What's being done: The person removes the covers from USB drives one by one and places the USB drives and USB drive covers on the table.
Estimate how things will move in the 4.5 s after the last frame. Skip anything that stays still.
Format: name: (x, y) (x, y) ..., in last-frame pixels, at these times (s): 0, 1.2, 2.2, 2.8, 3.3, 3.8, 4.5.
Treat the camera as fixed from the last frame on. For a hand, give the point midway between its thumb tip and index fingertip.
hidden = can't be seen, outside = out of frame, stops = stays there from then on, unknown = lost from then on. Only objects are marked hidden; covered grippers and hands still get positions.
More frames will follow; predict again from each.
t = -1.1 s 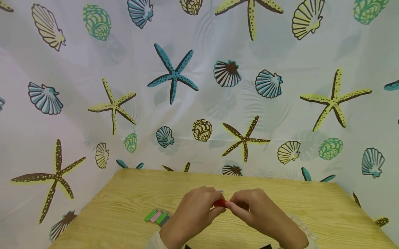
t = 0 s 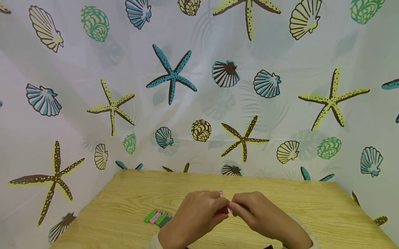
red USB drive: (221, 210) (210, 207) (196, 217) (190, 222) hidden hidden hidden
clear USB cover: (230, 209) (257, 195) hidden hidden hidden hidden hidden
left hand: (228, 207) (216, 209) (200, 219) (190, 220) (191, 221) (190, 219) (210, 194)
right hand: (232, 205) (253, 192) (268, 195) (275, 199) (280, 202) stops

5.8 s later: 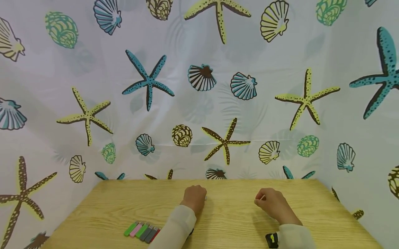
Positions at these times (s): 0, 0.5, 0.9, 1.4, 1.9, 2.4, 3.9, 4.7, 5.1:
pink USB drive: (202, 198) (199, 199) (197, 200) (201, 211) (202, 219) (199, 224) (198, 232) (188, 220) (187, 220)
clear USB cover: (204, 198) (202, 198) (200, 198) (209, 210) (209, 218) (205, 223) (207, 230) (229, 208) (237, 199)
left hand: (203, 194) (202, 196) (196, 197) (204, 208) (208, 215) (206, 219) (205, 228) (192, 217) (191, 216)
right hand: (253, 198) (244, 201) (223, 205) (211, 208) (204, 216) (203, 222) (203, 231) (227, 206) (236, 195)

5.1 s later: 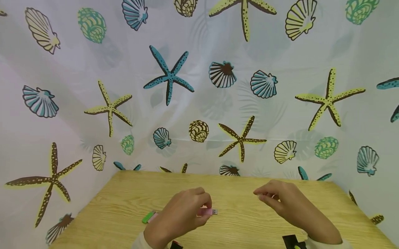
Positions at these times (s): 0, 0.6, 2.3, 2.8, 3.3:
pink USB drive: (207, 212) (199, 224) (195, 224) (196, 222) hidden
clear USB cover: (256, 195) (275, 192) hidden hidden hidden
left hand: (211, 209) (200, 220) (195, 220) (195, 219) (194, 217)
right hand: (255, 192) (271, 189) unknown

